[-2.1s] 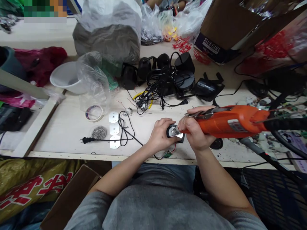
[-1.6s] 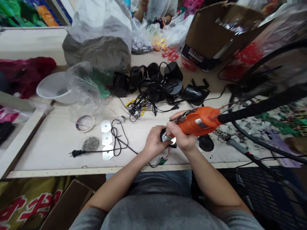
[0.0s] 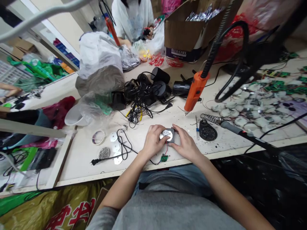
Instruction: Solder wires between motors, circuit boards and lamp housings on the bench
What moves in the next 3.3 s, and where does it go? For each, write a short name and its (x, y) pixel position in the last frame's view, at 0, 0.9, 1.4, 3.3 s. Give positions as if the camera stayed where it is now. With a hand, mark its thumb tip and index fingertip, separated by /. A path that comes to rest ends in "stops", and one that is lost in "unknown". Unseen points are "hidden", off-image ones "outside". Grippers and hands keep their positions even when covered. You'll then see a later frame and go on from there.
black rectangular lamp housing plate: (168, 135) (170, 137) (167, 135) (175, 134)
round silver lamp module with circuit board and power cord: (166, 135) (168, 136) (152, 129) (140, 140)
left hand: (168, 136)/(168, 131) (168, 137)/(167, 132) (149, 129)/(150, 124) outside

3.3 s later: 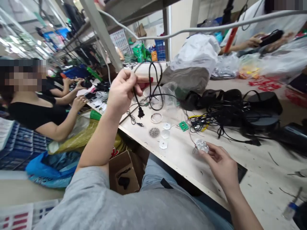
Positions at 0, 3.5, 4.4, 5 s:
round silver lamp module with circuit board and power cord: (201, 146) (125, 118) stops
round black and silver lamp module with circuit board and power cord: hidden hidden (159, 72) (214, 142)
left hand: (138, 74)/(137, 79) (152, 108)/(152, 101) (155, 70)/(153, 64) (211, 139)/(214, 143)

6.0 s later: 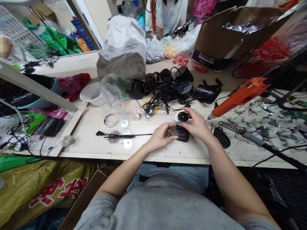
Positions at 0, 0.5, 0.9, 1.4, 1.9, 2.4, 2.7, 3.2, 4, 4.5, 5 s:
round black and silver lamp module with circuit board and power cord: (182, 118) (180, 121) (179, 124) (181, 124) (181, 124) (181, 124) (182, 124) (182, 124) (180, 124) (180, 123) (189, 122)
grey and black soldering iron: (261, 143) (261, 143) (261, 143) (261, 143) (237, 153) (213, 162) (213, 161) (213, 160) (193, 150) (209, 160) (242, 155)
left hand: (177, 138)/(176, 127) (176, 132)/(176, 134) (177, 133)/(175, 131) (179, 135)/(177, 135) (182, 137)/(179, 137) (183, 135)/(178, 137) (183, 134)/(178, 137) (183, 134)/(178, 136) (180, 142)/(181, 144) (179, 141)/(178, 141) (196, 138)/(194, 139)
right hand: (181, 123)/(180, 108) (180, 127)/(176, 115) (181, 129)/(177, 118) (244, 145)/(256, 147) unknown

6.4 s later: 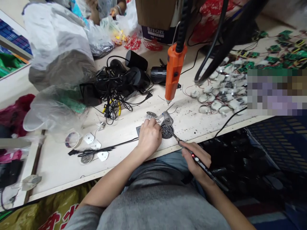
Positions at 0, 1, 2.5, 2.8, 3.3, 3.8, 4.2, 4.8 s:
black rectangular lamp housing plate: (140, 131) (140, 131) (140, 131) (140, 131) (140, 131) (141, 136) (140, 139) (140, 143)
round black and silver lamp module with circuit board and power cord: (152, 116) (152, 116) (153, 119) (150, 120) (142, 122) (136, 125) (135, 128) (136, 132)
grey and black soldering iron: (196, 158) (194, 153) (197, 153) (197, 163) (153, 130) (149, 123) (149, 128) (151, 136)
left hand: (158, 129)/(159, 132) (158, 129)/(158, 131) (155, 133)/(156, 136) (147, 131)/(145, 133) (122, 126)/(123, 129) (137, 143)/(140, 146) (141, 150)/(145, 153) (142, 150)/(144, 154)
right hand: (184, 149)/(179, 142) (181, 144)/(177, 138) (185, 145)/(181, 141) (183, 153)/(178, 146) (149, 128)/(144, 116) (146, 126)/(139, 113) (144, 130)/(138, 117) (147, 136)/(142, 124)

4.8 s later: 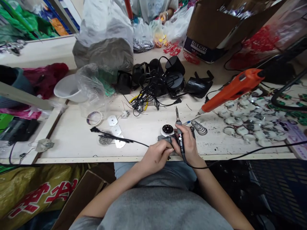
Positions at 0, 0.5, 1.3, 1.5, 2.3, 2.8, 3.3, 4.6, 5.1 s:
round black and silver lamp module with circuit board and power cord: (167, 130) (171, 126) (169, 124) (171, 122) (168, 122) (161, 120) (160, 121) (171, 123) (173, 122)
grey and black soldering iron: (181, 138) (180, 136) (179, 137) (179, 136) (178, 136) (179, 134) (171, 123) (181, 131) (184, 131)
left hand: (172, 148)/(171, 153) (160, 141)/(159, 145) (164, 131)/(164, 134) (166, 133)/(166, 135) (163, 131)/(162, 133) (163, 131)/(165, 132) (163, 133)/(167, 134) (165, 132)/(166, 133) (165, 130)/(166, 132)
right hand: (174, 137)/(176, 124) (172, 134)/(177, 123) (173, 134)/(175, 123) (173, 134)/(175, 123) (173, 134)/(173, 123) (173, 133)/(175, 123) (168, 122)/(163, 109) (177, 129)/(177, 119) (177, 128)/(179, 120)

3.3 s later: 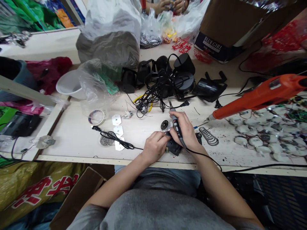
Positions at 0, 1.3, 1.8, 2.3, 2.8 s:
round black and silver lamp module with circuit board and power cord: (166, 126) (177, 129) stops
grey and black soldering iron: (177, 129) (187, 138) (192, 139) (220, 171) (212, 161)
right hand: (173, 127)/(169, 113) (183, 135)/(184, 124) (183, 135)/(187, 127) (203, 158)/(200, 151) (198, 149)/(194, 147)

